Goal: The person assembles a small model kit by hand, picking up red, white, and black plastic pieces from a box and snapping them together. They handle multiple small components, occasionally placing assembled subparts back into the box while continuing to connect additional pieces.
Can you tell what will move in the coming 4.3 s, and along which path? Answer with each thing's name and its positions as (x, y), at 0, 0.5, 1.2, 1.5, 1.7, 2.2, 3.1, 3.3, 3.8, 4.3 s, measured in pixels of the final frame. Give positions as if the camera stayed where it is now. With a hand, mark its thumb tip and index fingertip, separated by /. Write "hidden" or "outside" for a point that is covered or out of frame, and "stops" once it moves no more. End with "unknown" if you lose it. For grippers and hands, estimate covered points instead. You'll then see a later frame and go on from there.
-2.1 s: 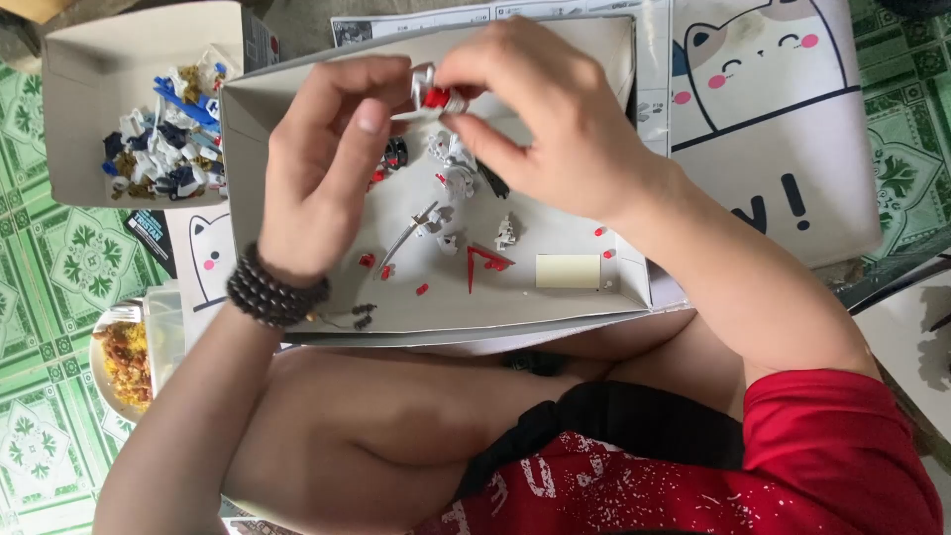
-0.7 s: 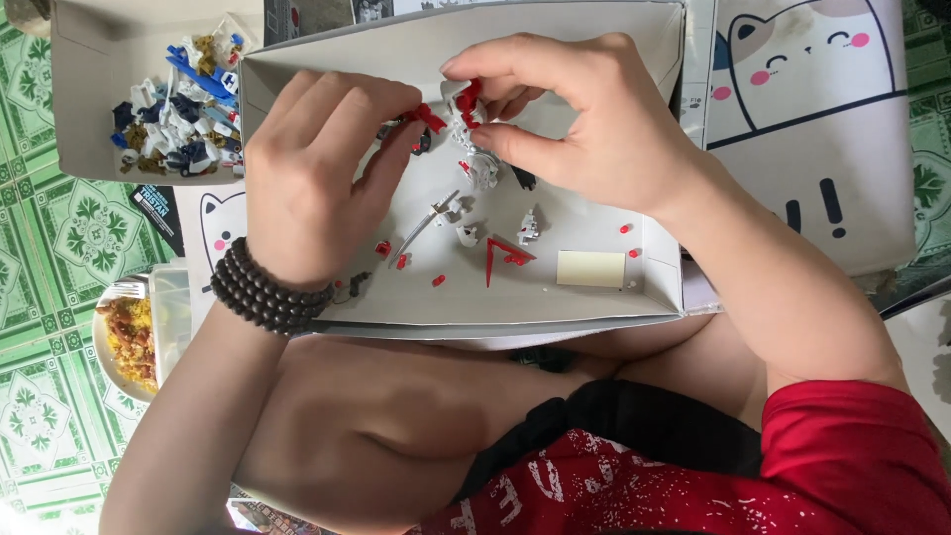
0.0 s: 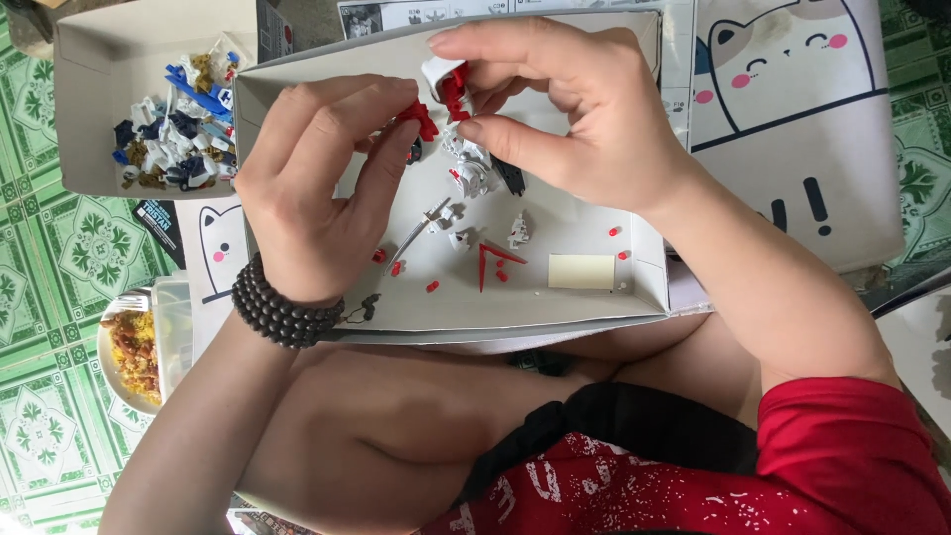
red and white model subassembly: (449, 86) (485, 46) (485, 30) (479, 39) (473, 43) (469, 55) (457, 162) (461, 177) (401, 151) (396, 153)
small red model piece: (418, 117) (424, 127) (428, 124) (429, 124) (428, 125) (434, 156) (445, 200) stops
left hand: (408, 122)/(406, 89) (413, 137)/(418, 105) (419, 137)/(418, 107) (416, 136)/(415, 111) (418, 136)/(414, 106) (416, 165)/(426, 140) (449, 183)/(457, 142) (452, 190)/(460, 149) (384, 165)/(395, 132) (392, 172)/(381, 134)
right hand: (471, 139)/(445, 52) (518, 74)/(462, 10) (509, 64)/outside (508, 69)/outside (505, 73)/outside (500, 81)/outside (492, 173)/(430, 76) (496, 181)/(422, 108) (477, 190)/(448, 139) (524, 223)/(511, 210)

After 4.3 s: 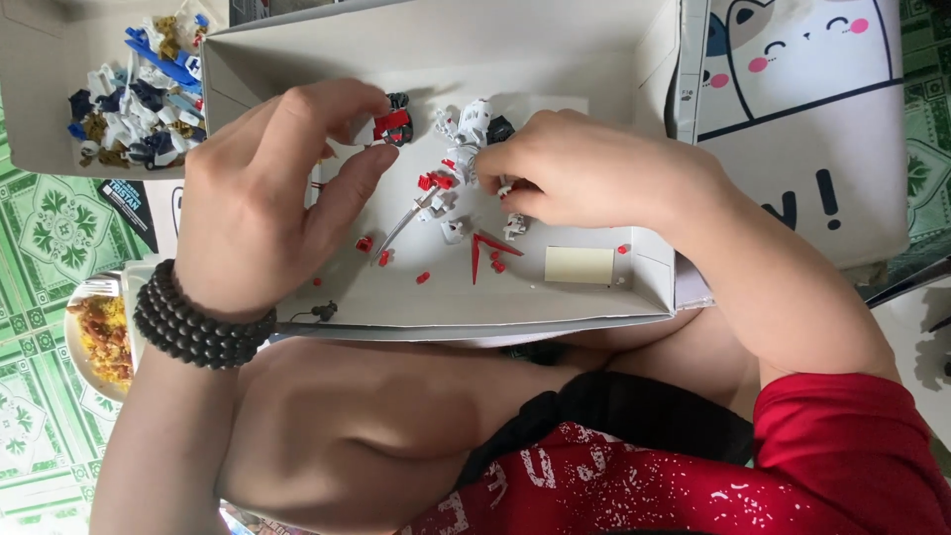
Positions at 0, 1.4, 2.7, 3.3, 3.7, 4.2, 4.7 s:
red and white model subassembly: (386, 125) (303, 106) (340, 103) (517, 278) (517, 278) (547, 224) (458, 69)
small white block-shaped model piece: (505, 187) (374, 126) (354, 97) (373, 76) (408, 104) (404, 73) (503, 78)
left hand: (382, 145)/(372, 102) (285, 139)/(244, 91) (317, 118)/(302, 83) (318, 118)/(315, 69) (476, 246)/(490, 221) (511, 256)/(540, 221) (408, 76)/(446, 99)
right hand: (520, 206)/(506, 193) (408, 145)/(375, 115) (393, 105)/(379, 88) (398, 94)/(396, 62) (435, 104)/(417, 93) (437, 88)/(415, 63) (527, 107)/(523, 65)

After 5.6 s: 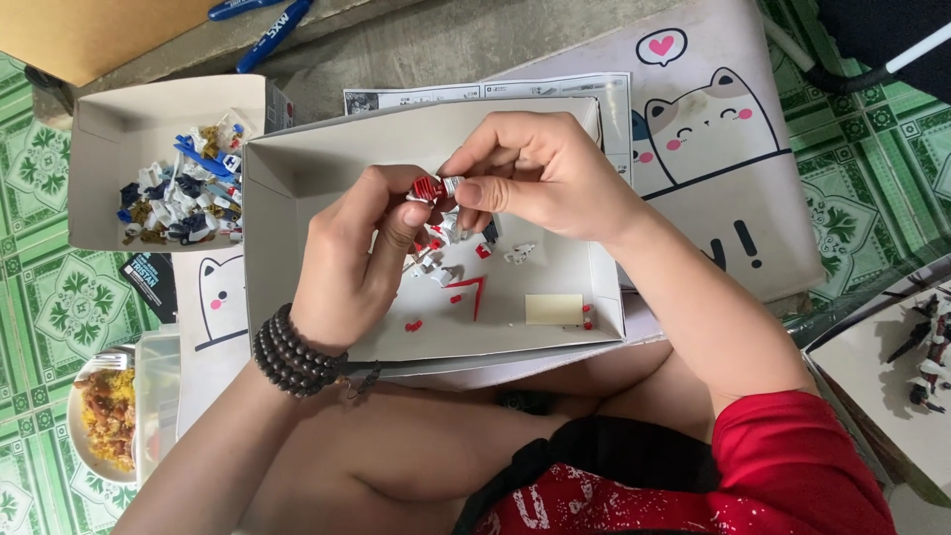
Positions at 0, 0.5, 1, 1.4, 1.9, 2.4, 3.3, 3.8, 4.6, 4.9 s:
small white block-shaped model piece: (452, 186) (450, 182) (453, 182) (449, 190) (443, 197) hidden hidden (444, 194) (440, 215) (437, 205)
left hand: (425, 209)/(424, 196) (417, 199)/(423, 193) (420, 211)/(412, 197) (391, 180)/(410, 210) (402, 179)/(411, 222) (393, 185)/(418, 236) (403, 183)/(424, 245) (415, 202)/(430, 153) (418, 206)/(416, 195) (413, 208)/(416, 155)
right hand: (464, 199)/(456, 180) (460, 193)/(449, 183) (465, 196)/(450, 177) (461, 208)/(452, 178) (455, 210)/(444, 189) (451, 209)/(443, 187) (447, 219)/(449, 203) (455, 217)/(463, 188) (452, 228)/(462, 210) (451, 212)/(443, 197)

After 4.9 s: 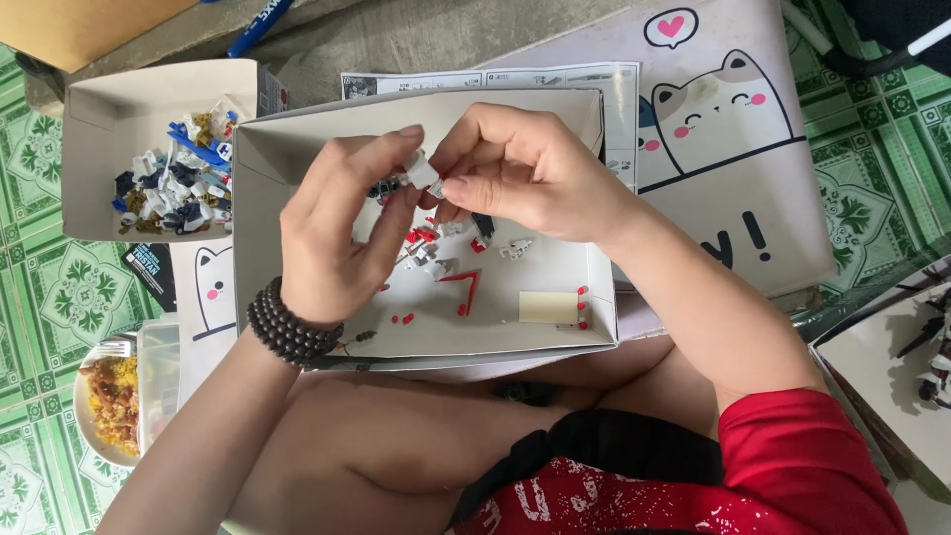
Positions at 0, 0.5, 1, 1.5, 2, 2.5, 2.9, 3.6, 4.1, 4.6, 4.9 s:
red and white model subassembly: (422, 174) (434, 193) (429, 177) (434, 191) (433, 170) (436, 174) (436, 157) (447, 176) (454, 218) (442, 206) (437, 179)
left hand: (411, 191)/(413, 136) (412, 198)/(431, 161) (436, 205)/(424, 148) (448, 214)/(421, 185) (433, 207)/(426, 182) (435, 198)/(432, 185) (450, 191)/(435, 155) (445, 206)/(455, 221) (451, 245)/(437, 237) (441, 232)/(435, 232) (443, 210)/(432, 210)
right hand: (451, 196)/(442, 180) (461, 202)/(459, 191) (459, 194)/(448, 184) (443, 197)/(444, 192) (452, 172)/(446, 159) (451, 177)/(452, 160) (454, 156)/(445, 145) (465, 174)/(473, 177) (469, 222)/(479, 217) (459, 208)/(471, 207) (463, 182)/(473, 187)

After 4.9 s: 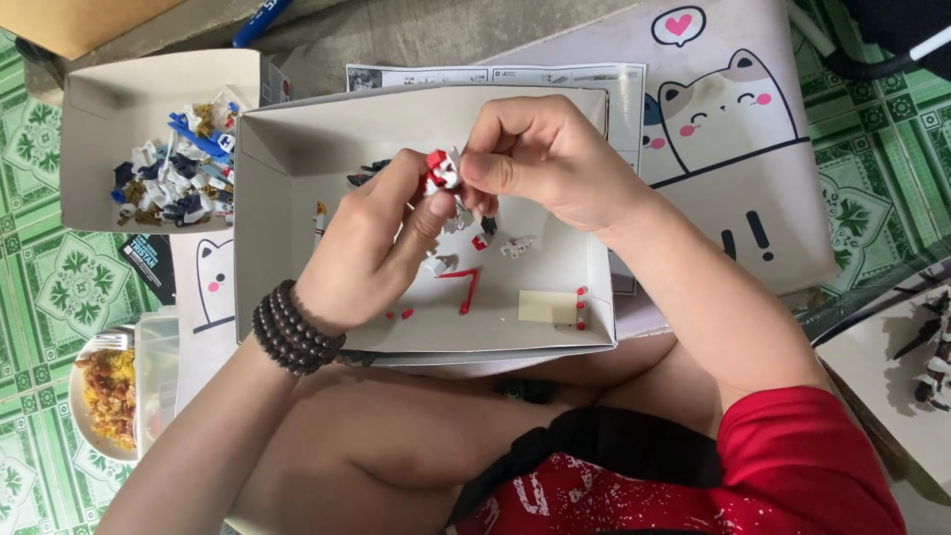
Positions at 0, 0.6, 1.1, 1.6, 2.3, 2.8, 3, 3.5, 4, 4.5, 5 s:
red and white model subassembly: (441, 171) (437, 174) (438, 202) (438, 183) (433, 172) (437, 172) (431, 169) (433, 144) (437, 178) (442, 187) (430, 166)
small white block-shaped model piece: hidden hidden hidden hidden hidden hidden hidden (447, 158) (449, 181) (455, 188) (450, 176)
left hand: (447, 203)/(436, 203) (441, 202)/(434, 204) (409, 221)/(439, 248) (413, 196)/(443, 226) (421, 192)/(457, 198) (423, 189)/(450, 217) (424, 185)/(473, 193) (398, 164)/(388, 151) (428, 173)/(436, 155) (433, 191)/(444, 167) (428, 186)/(430, 137)
right hand: (468, 175)/(478, 180) (453, 191)/(426, 152) (454, 207)/(425, 180) (449, 203)/(423, 166) (450, 176)/(432, 152) (458, 177)/(427, 156) (452, 206)/(414, 145) (457, 172)/(419, 109) (463, 187)/(423, 124) (466, 194)/(419, 134) (463, 186)/(422, 108)

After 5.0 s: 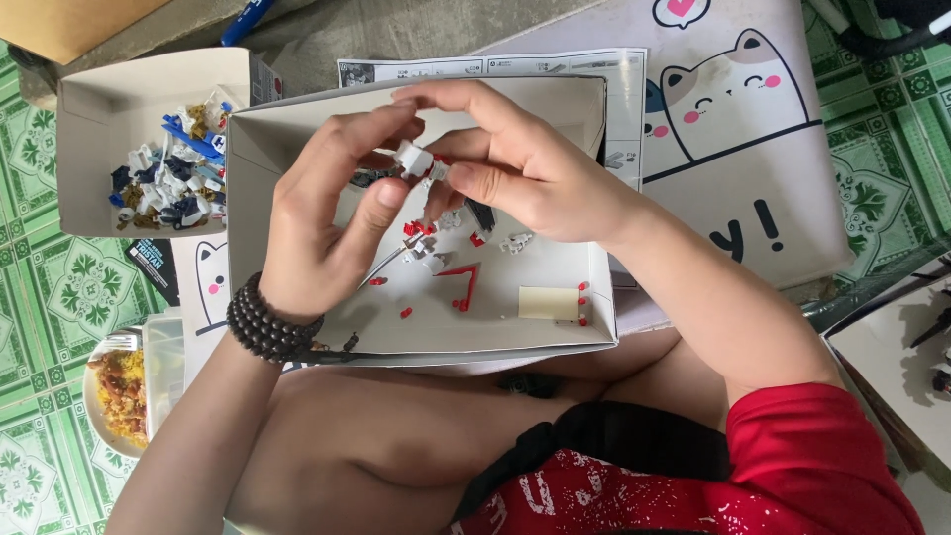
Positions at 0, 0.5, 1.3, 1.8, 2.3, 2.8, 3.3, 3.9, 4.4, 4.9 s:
red and white model subassembly: (416, 160) (418, 153) (445, 113) (476, 113) (450, 110) (418, 163) (418, 166) (420, 159) (409, 156) (405, 151)
small white block-shaped model piece: (438, 171) (446, 158) (457, 137) (476, 143) (462, 134) (428, 183) (432, 172) stops
left hand: (415, 182)/(415, 130) (416, 167)/(397, 134) outside unknown
right hand: (453, 180)/(405, 100) (441, 189)/(436, 114) (470, 151)/(431, 84) (482, 174)/(457, 90) (460, 154)/(432, 73) (448, 204)/(417, 103) (453, 187)/(405, 107) (452, 181)/(405, 107) (448, 188)/(418, 101) (450, 195)/(423, 104)

